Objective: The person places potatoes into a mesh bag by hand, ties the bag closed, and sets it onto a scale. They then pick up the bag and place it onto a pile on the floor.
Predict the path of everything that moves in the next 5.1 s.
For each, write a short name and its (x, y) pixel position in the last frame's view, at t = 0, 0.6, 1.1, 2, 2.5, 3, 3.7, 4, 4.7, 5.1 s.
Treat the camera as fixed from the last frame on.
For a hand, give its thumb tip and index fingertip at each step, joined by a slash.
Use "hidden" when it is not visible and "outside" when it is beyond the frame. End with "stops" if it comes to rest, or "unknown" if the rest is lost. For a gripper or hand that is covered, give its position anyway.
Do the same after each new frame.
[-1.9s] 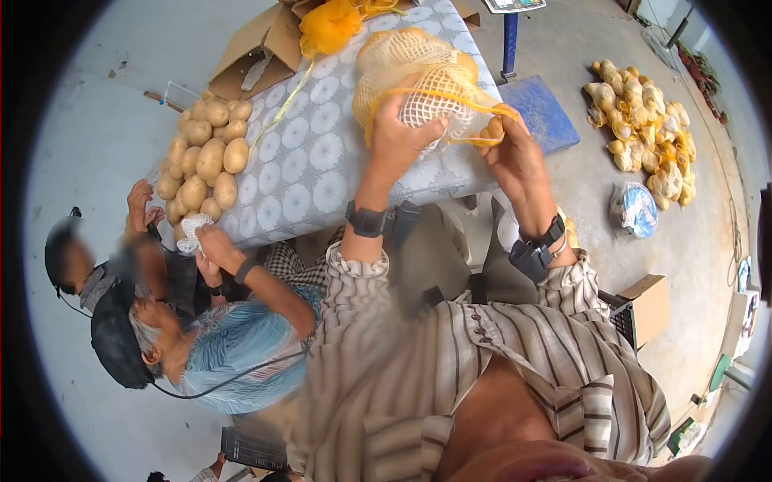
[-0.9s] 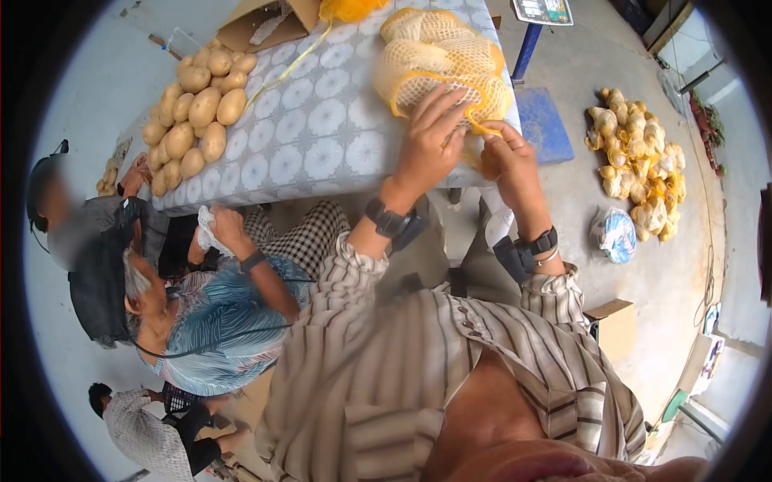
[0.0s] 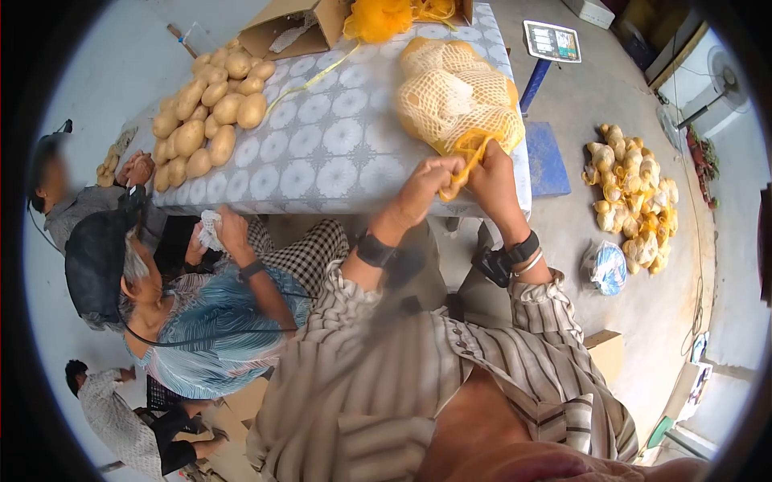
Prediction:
yellow mesh bag of potatoes: (460, 99) (437, 96) (434, 94) (433, 102) (431, 103) (426, 102) (428, 103) (429, 100) stops
potato: hidden hidden hidden hidden (207, 172) (207, 172) (301, 134) (334, 114) (332, 90) (328, 88)
left hand: (452, 173)/(462, 179) (435, 186)/(443, 187) (405, 178)/(408, 176) (379, 194)/(388, 194) (386, 195)/(393, 197) (383, 189)/(390, 188) (319, 140)/(295, 118) (349, 121)/(332, 97) (357, 105)/(321, 77) (358, 108)/(324, 81)
right hand: (468, 159)/(470, 152) (479, 154)/(481, 144) (485, 155)/(483, 149) (478, 175)/(474, 175) (477, 176)/(475, 177) (477, 171)/(474, 173) (481, 170)/(477, 172) stops

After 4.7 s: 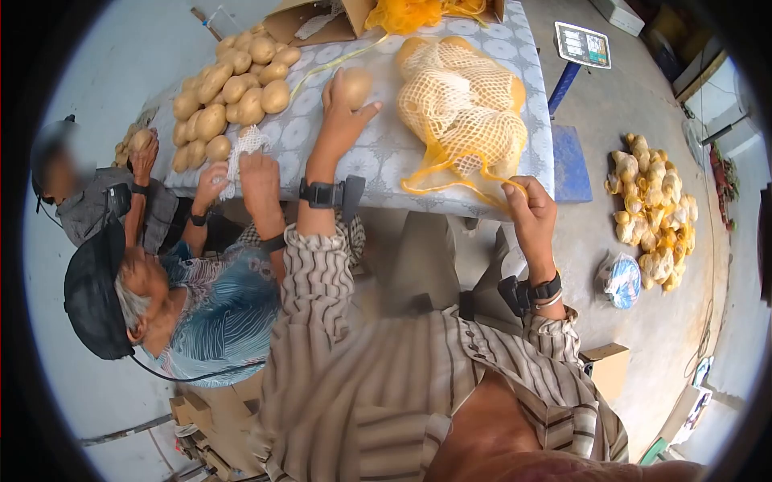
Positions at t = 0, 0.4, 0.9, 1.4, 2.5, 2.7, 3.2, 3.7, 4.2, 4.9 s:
yellow mesh bag of potatoes: (461, 108) (462, 106) (460, 105) (460, 102) (462, 105) (463, 105) (492, 114) (492, 116) (466, 108) (465, 105)
potato in white foam net: hidden hidden hidden hidden hidden hidden hidden hidden (228, 179) (309, 133)
left hand: (380, 107)/(340, 74) (381, 111)/(343, 79) (386, 146)/(343, 119) (397, 157)/(368, 125) (395, 159)/(374, 129) (399, 158)/(375, 130) (438, 164)/(434, 149) (430, 167)/(424, 152) (351, 148)/(327, 130) (403, 167)/(398, 150)
right hand: (509, 188)/(506, 189) (510, 187)/(506, 186) (509, 186)/(506, 185) (509, 184)/(506, 184) (510, 185)/(506, 184) (509, 183)/(507, 181) (517, 187)/(513, 180) (522, 189)/(518, 178) (514, 186)/(511, 186) (514, 186)/(511, 186)

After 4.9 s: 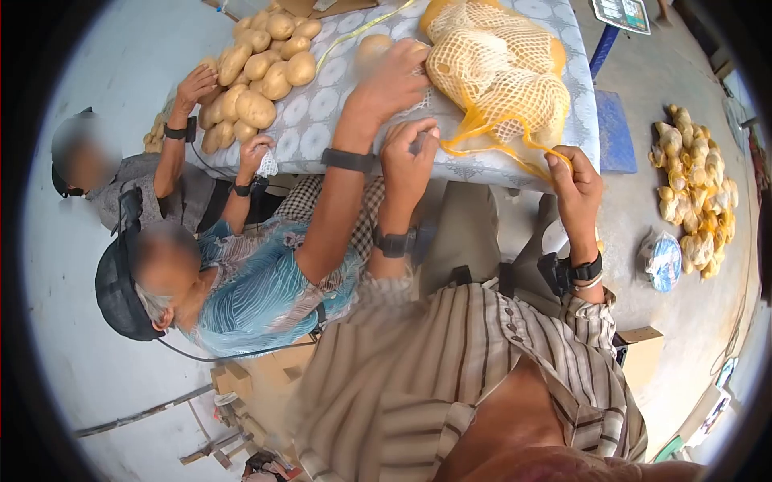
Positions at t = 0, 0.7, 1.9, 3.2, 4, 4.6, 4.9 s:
yellow mesh bag of potatoes: (497, 70) (506, 75) (510, 70) (493, 57) (490, 60) (485, 65) (482, 62)
potato in white foam net: (331, 107) (417, 67) (553, 166) (485, 92) hidden hidden hidden
left hand: (435, 136)/(428, 118) (435, 80)/(414, 47) (536, 171)/(540, 120) (489, 81)/(471, 50) (506, 88)/(492, 79) (455, 100)/(451, 75) (435, 87)/(432, 70)
right hand: (553, 158)/(550, 158) (567, 154)/(556, 158) (593, 153)/(570, 147) (563, 143)/(543, 135) (589, 156)/(575, 161) (534, 148)/(534, 164) (533, 147)/(531, 160)

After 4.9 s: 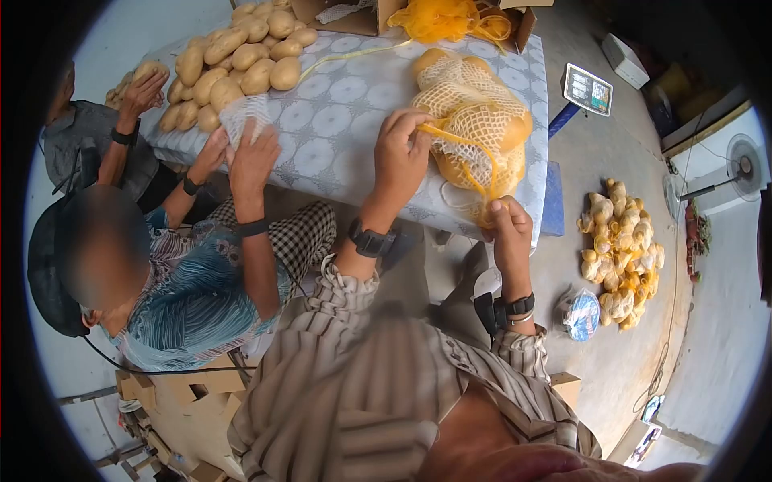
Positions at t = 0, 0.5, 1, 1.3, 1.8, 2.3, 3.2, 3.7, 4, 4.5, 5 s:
yellow mesh bag of potatoes: (473, 120) (470, 118) (470, 121) (475, 127) (478, 136) (484, 167) (517, 212) (534, 248) (532, 259) (530, 236) (512, 210)
potato: (255, 155) (255, 155) (255, 155) (255, 155) (255, 155) (255, 155) (255, 155) (255, 155) (370, 190) (363, 137) (421, 148)
left hand: (424, 131)/(427, 116) (449, 168)/(454, 162) (480, 225)/(483, 210) (478, 232)/(487, 209) (472, 205)/(486, 212) (461, 223)/(484, 228) (488, 255)/(505, 257) (455, 256)/(451, 250) (408, 209)/(371, 171) (373, 159)/(374, 120) (432, 165)/(437, 132)
right hand: (494, 203)/(490, 215) (495, 204)/(487, 211) (488, 195)/(477, 206) (492, 196)/(480, 206) (492, 223)/(478, 227) (509, 250)/(493, 248) (556, 289)/(542, 294) (573, 318)/(557, 316) (570, 329)/(554, 328) (564, 307)/(552, 317) (545, 287)/(530, 286)

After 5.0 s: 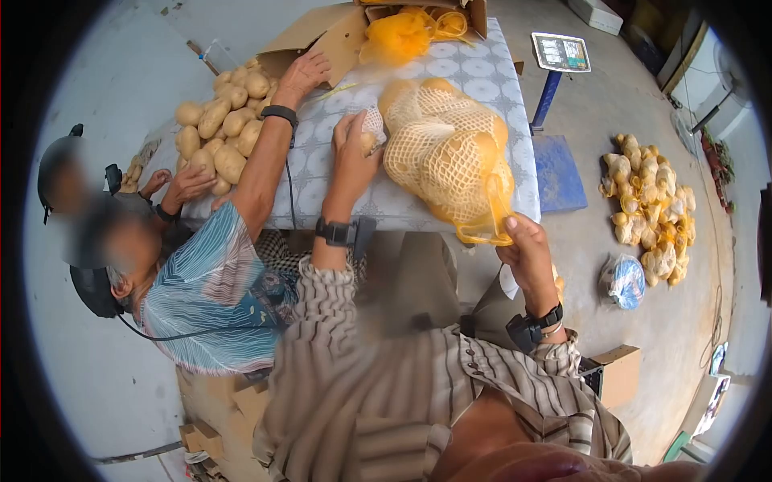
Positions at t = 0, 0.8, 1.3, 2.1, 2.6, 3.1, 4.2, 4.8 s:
yellow mesh bag of potatoes: (445, 153) (466, 186) (520, 244) (635, 309) (634, 236) (656, 223) (659, 89) (628, 84)
potato: (367, 135) (347, 150) stops
left hand: (379, 145)/(369, 116) (415, 208)/(461, 218) (465, 245)/(512, 240) (597, 324)/(605, 303) (608, 280)/(611, 262) (621, 257)/(621, 248) (621, 105)/(634, 112) (600, 100)/(610, 107)
right hand: (511, 219)/(497, 223) (526, 253)/(524, 273) (569, 341)/(549, 349) (662, 365)/(642, 367) (676, 286)/(664, 287) (703, 255)/(697, 267) (687, 86)/(693, 96) (652, 81)/(654, 84)

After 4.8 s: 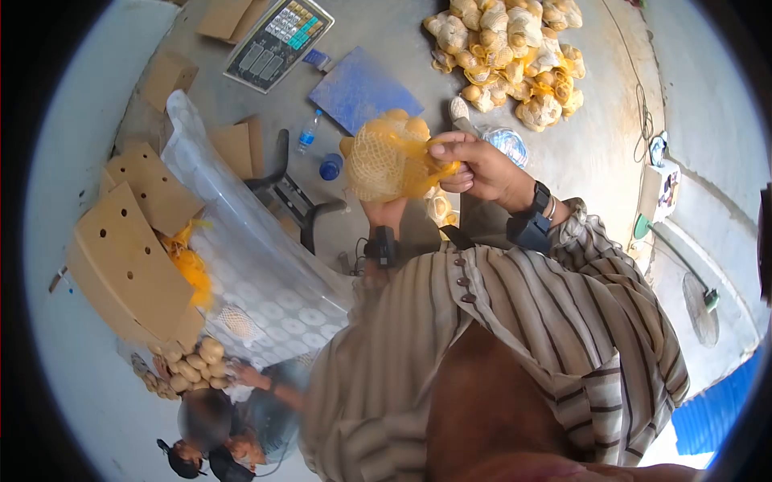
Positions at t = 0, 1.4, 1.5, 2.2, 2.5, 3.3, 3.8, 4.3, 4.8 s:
yellow mesh bag of potatoes: (386, 157) (376, 104) (381, 105) (383, 108) (388, 110) (402, 116) (402, 116) (401, 113) (402, 106)
left hand: (361, 171)/(380, 150) (360, 117)/(364, 106) (364, 114)/(364, 106) (359, 122)/(359, 118) (378, 123)/(374, 119) (394, 135)/(391, 132) (400, 133)/(396, 129) (424, 131)/(420, 128) (426, 128)/(427, 123)
right hand: (432, 148)/(438, 157) (422, 100)/(425, 108) (420, 102)/(421, 109) (422, 113)/(425, 116) (423, 114)/(426, 118) (428, 114)/(426, 112) (427, 122)/(425, 109) (427, 125)/(423, 124) (427, 124)/(425, 127)

